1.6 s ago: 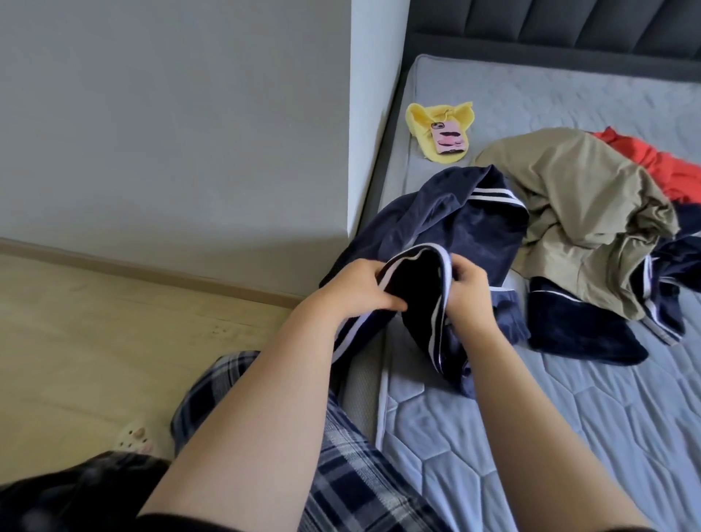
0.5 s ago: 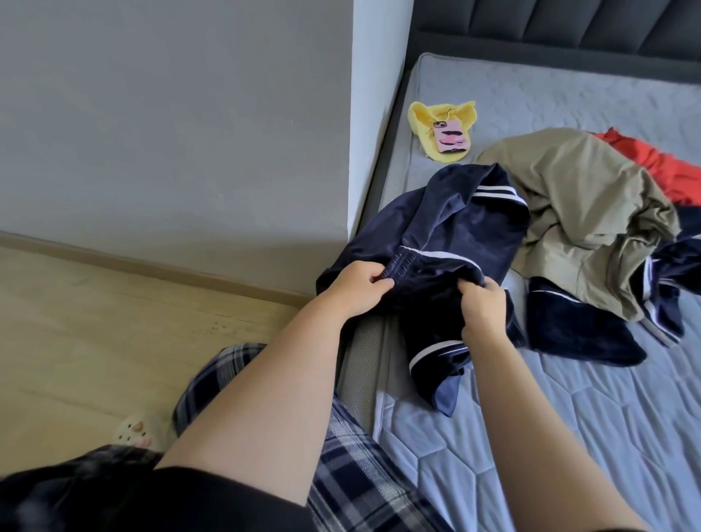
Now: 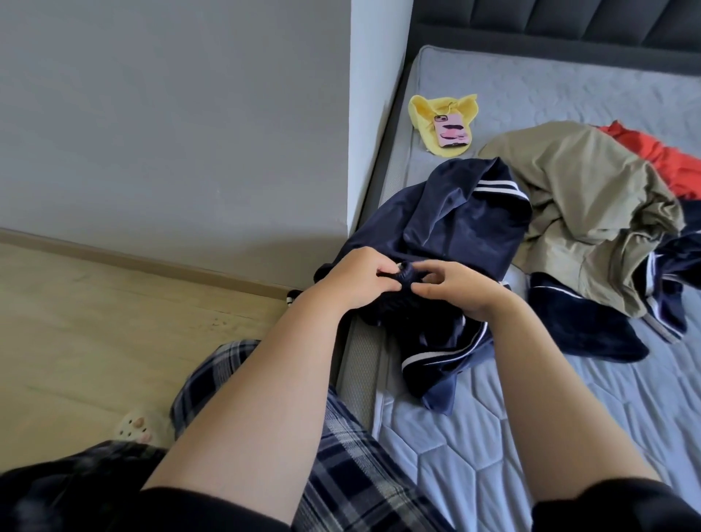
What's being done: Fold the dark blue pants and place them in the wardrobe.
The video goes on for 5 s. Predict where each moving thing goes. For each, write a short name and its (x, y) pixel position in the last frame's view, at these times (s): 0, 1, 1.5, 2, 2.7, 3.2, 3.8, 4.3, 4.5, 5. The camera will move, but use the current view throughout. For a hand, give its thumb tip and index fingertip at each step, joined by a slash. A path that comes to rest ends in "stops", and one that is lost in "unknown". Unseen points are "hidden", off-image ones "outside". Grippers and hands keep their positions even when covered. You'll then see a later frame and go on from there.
dark blue pants with white side stripes: (438, 247) outside hidden hidden hidden hidden hidden outside outside outside

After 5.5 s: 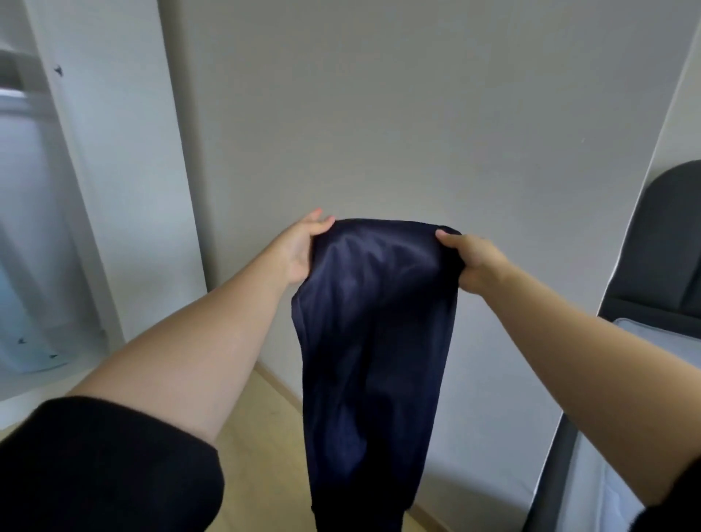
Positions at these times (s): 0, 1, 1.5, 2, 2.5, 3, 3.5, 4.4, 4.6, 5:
dark blue pants with white side stripes: (375, 356) (392, 381) (387, 386) (381, 390) (391, 375) (415, 372) (556, 344) outside outside outside
left hand: (336, 225)/(325, 217) (359, 243)/(362, 236) (346, 286)/(343, 281) (332, 288)/(328, 284) (343, 257)/(349, 258) (351, 243)/(350, 244) (459, 167)/(459, 177) outside outside (624, 420)/(640, 433)
right hand: (429, 239)/(427, 242) (449, 292)/(422, 275) (447, 291)/(444, 291) (450, 300)/(446, 286) (453, 287)/(458, 274) (472, 246)/(465, 240) (680, 150)/(688, 135) outside outside outside

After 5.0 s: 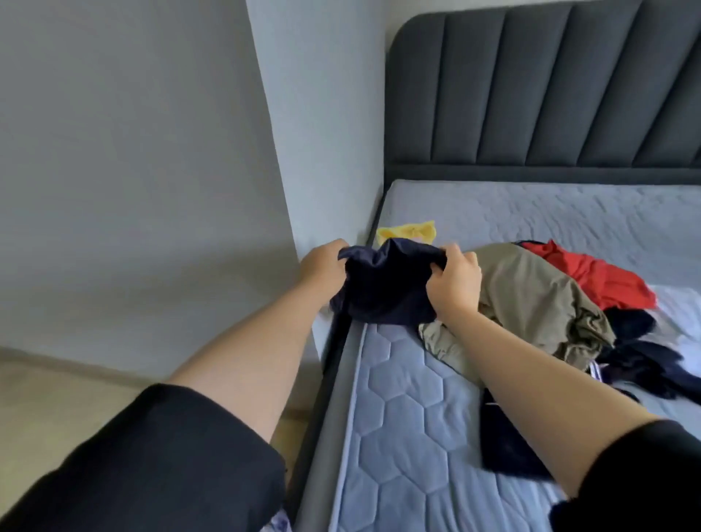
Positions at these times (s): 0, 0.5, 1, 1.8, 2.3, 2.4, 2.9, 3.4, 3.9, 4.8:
dark blue pants with white side stripes: (389, 283) (379, 382) (385, 453) (391, 421) (382, 413) (381, 420) (387, 409) (393, 399) (396, 388) (395, 381)
left hand: (333, 261)/(345, 266) (364, 450)/(361, 456) (348, 433)/(352, 448) (345, 362)/(343, 362) (346, 331)/(363, 353) (344, 331)/(368, 359) (358, 321)/(362, 320) (358, 339)/(353, 339) (364, 335)/(363, 325) (351, 317)/(359, 300)
right hand: (439, 265)/(437, 260) (444, 458)/(428, 448) (414, 431)/(427, 448) (394, 324)/(417, 321) (400, 342)/(393, 345) (412, 367)/(399, 365) (390, 305)/(386, 304) (408, 321)/(409, 327) (402, 299)/(400, 302) (399, 267)/(397, 263)

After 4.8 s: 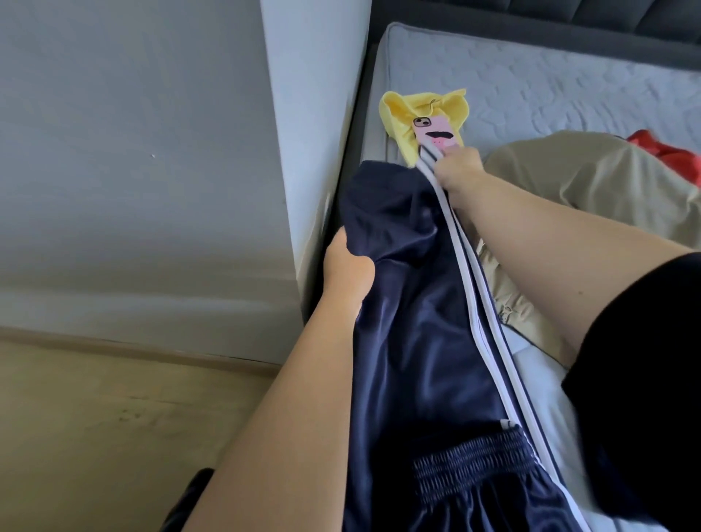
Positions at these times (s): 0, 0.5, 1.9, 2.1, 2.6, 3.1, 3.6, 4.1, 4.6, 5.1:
dark blue pants with white side stripes: (427, 356) (433, 365) (440, 351) (442, 349) (443, 387) (457, 449) (462, 464) (464, 474) outside (457, 504)
left hand: (360, 256)/(374, 226) (370, 282)/(365, 249) (406, 273)/(395, 242) (406, 273)/(394, 241) (414, 309)/(400, 273) (451, 431)/(430, 433) (455, 522)/(423, 465) outside/(474, 516) outside (400, 501)/(387, 496)
right hand: (435, 169)/(428, 162) (409, 240)/(400, 215) (436, 169)/(440, 171) (458, 183)/(468, 167) (489, 288)/(479, 283) (528, 477)/(555, 516) outside/(593, 523) outside outside (508, 461)/(519, 430)

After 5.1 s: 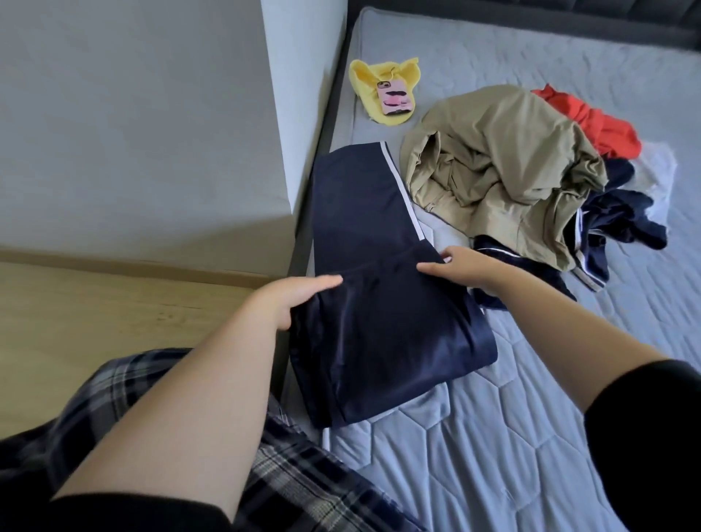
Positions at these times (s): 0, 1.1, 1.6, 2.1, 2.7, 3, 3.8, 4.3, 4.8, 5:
dark blue pants with white side stripes: (383, 296) (385, 278) (395, 305) (379, 279) (377, 264) (376, 272) (376, 262) (371, 259) (245, 249) (123, 216)
left hand: (345, 279)/(341, 291) (366, 307)/(367, 276) unknown
right hand: (414, 270)/(429, 266) (430, 393)/(397, 332) (457, 326)/(426, 329) (383, 204)/(366, 202) (417, 206)/(424, 212) (409, 223)/(412, 252) (449, 295)/(418, 294) (403, 276)/(390, 272) (229, 213)/(247, 225) (102, 193)/(114, 200)

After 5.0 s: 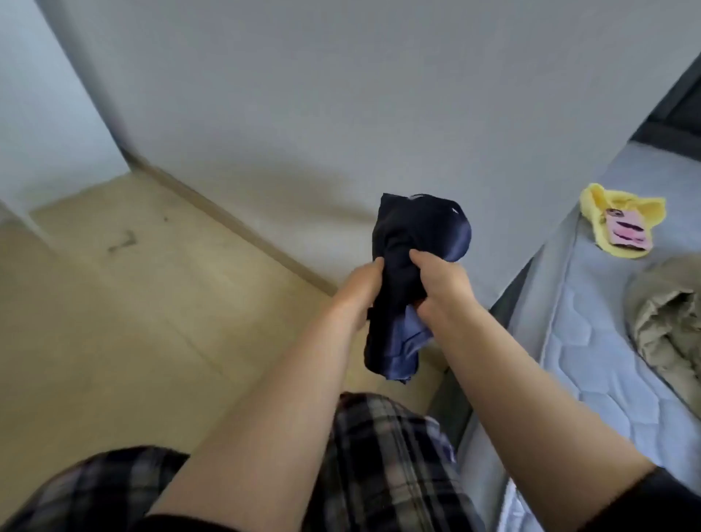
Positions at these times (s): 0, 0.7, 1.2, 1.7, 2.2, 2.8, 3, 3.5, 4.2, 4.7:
dark blue pants with white side stripes: (405, 274) (84, 48) outside hidden hidden hidden hidden hidden hidden hidden
left hand: (385, 258)/(394, 274) (32, 22)/(56, 46) unknown
right hand: (405, 254)/(411, 263) (113, 35)/(134, 62) unknown

